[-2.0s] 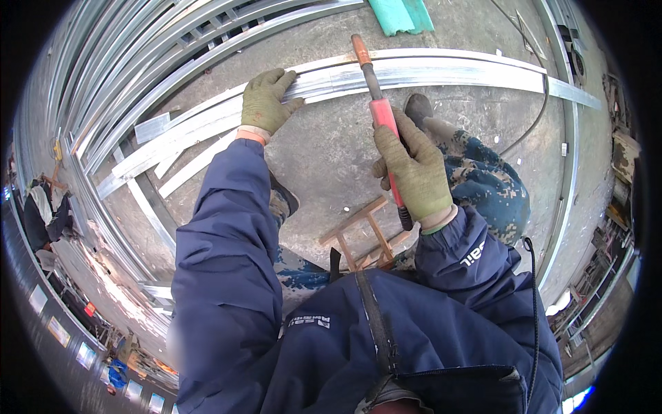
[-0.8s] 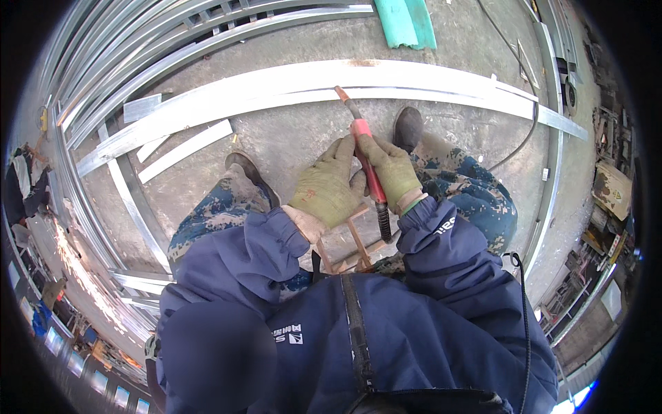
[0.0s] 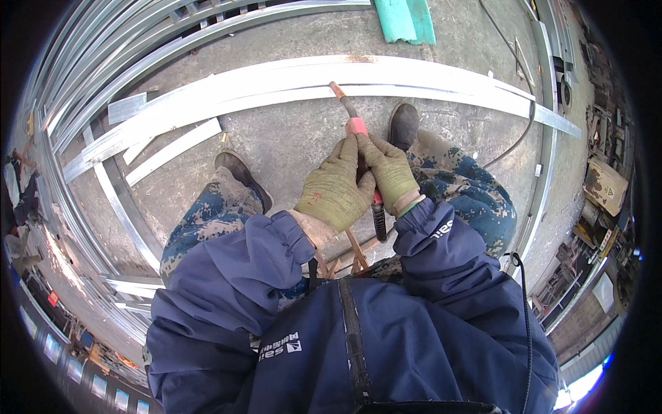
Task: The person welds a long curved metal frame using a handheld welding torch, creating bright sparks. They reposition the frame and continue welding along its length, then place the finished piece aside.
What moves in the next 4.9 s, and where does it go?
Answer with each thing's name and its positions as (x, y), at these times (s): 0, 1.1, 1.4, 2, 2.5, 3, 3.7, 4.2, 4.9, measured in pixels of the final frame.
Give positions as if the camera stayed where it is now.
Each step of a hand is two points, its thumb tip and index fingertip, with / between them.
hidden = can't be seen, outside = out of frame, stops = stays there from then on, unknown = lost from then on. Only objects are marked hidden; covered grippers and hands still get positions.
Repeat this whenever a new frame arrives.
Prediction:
left hand: (371, 175)/(355, 139) (370, 175)/(351, 136) (370, 173)/(353, 138) (368, 172)/(351, 134) (369, 171)/(353, 133) (371, 169)/(354, 133) (369, 167)/(353, 128) stops

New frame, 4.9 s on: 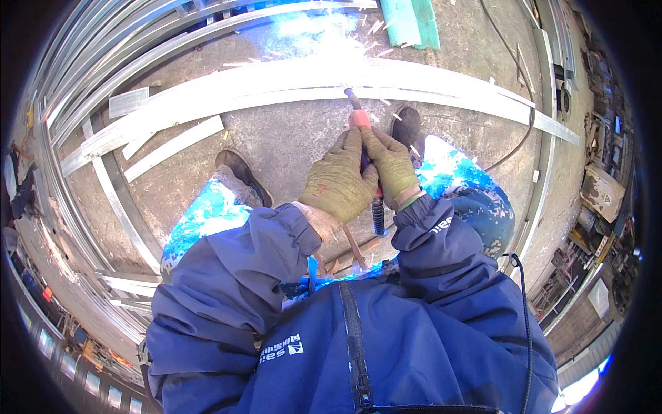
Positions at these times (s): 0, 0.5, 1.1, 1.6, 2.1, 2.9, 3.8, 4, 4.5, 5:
red-handled welding torch: (360, 120) (364, 116) (359, 117) (359, 116) (360, 114) (359, 113) (356, 111) stops
left hand: (371, 166)/(357, 129) (372, 165)/(360, 128) (371, 165)/(354, 130) (371, 164)/(355, 127) (371, 163)/(357, 127) (367, 161)/(357, 126) (366, 157)/(353, 123) (365, 158)/(354, 123) stops
right hand: (364, 129)/(354, 130) (368, 125)/(357, 126) (363, 129)/(354, 131) (363, 126)/(352, 129) (365, 122)/(356, 122) (363, 121)/(354, 121) (360, 120)/(350, 121) (362, 117)/(352, 119) (358, 113)/(347, 116) (357, 117)/(346, 119)

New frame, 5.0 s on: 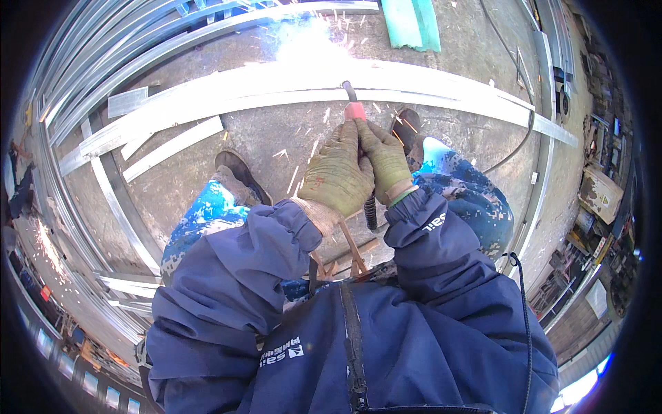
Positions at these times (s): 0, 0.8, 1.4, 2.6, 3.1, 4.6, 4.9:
red-handled welding torch: (355, 111) (408, 141) (396, 134) (365, 130) stops
left hand: (361, 159)/(354, 126) (294, 111)/(288, 66) (281, 107)/(290, 78) (369, 186)/(357, 134) (370, 183)/(360, 136) stops
right hand: (358, 119)/(347, 121) (409, 159)/(396, 148) (398, 152)/(388, 138) (371, 139)/(358, 140) stops

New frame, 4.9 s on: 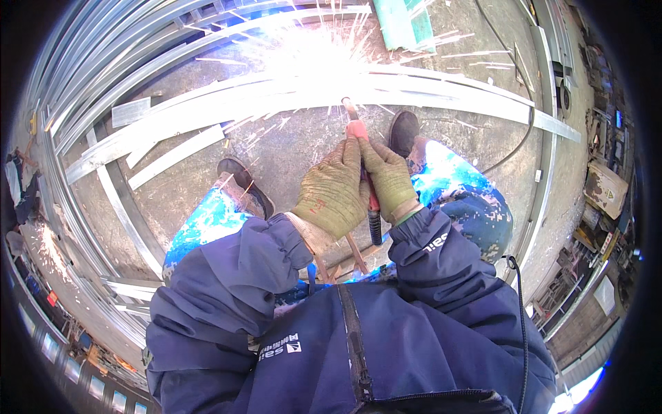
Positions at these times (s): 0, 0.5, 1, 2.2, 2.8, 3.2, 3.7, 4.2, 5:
left hand: (363, 182)/(354, 142) (363, 182)/(351, 135) (361, 182)/(350, 135) (362, 178)/(349, 131) (359, 178)/(349, 131) (361, 177)/(353, 130) (317, 118)/(303, 82) (285, 96)/(285, 80) (289, 101)/(284, 68)
right hand: (361, 140)/(349, 141) (363, 139)/(354, 137) (361, 137)/(351, 136) (360, 136)/(351, 134) (362, 133)/(352, 131) (363, 133)/(354, 132) (363, 135)/(358, 133) (367, 139)/(360, 133) (364, 143)/(359, 142)

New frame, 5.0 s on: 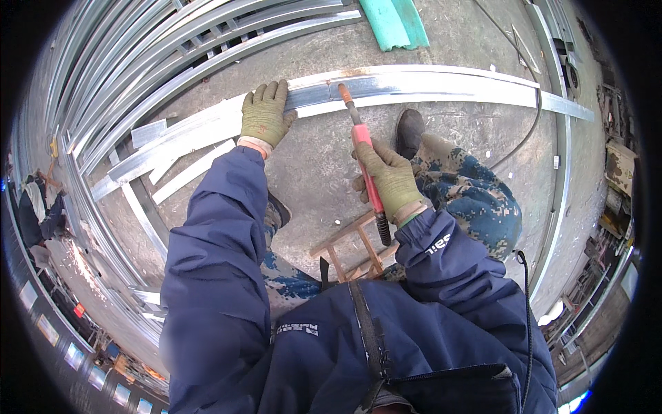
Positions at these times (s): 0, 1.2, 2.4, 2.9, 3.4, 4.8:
left hand: (292, 112)/(284, 81) (373, 167)/(354, 146) (374, 167)/(354, 143) (375, 167)/(350, 138) stops

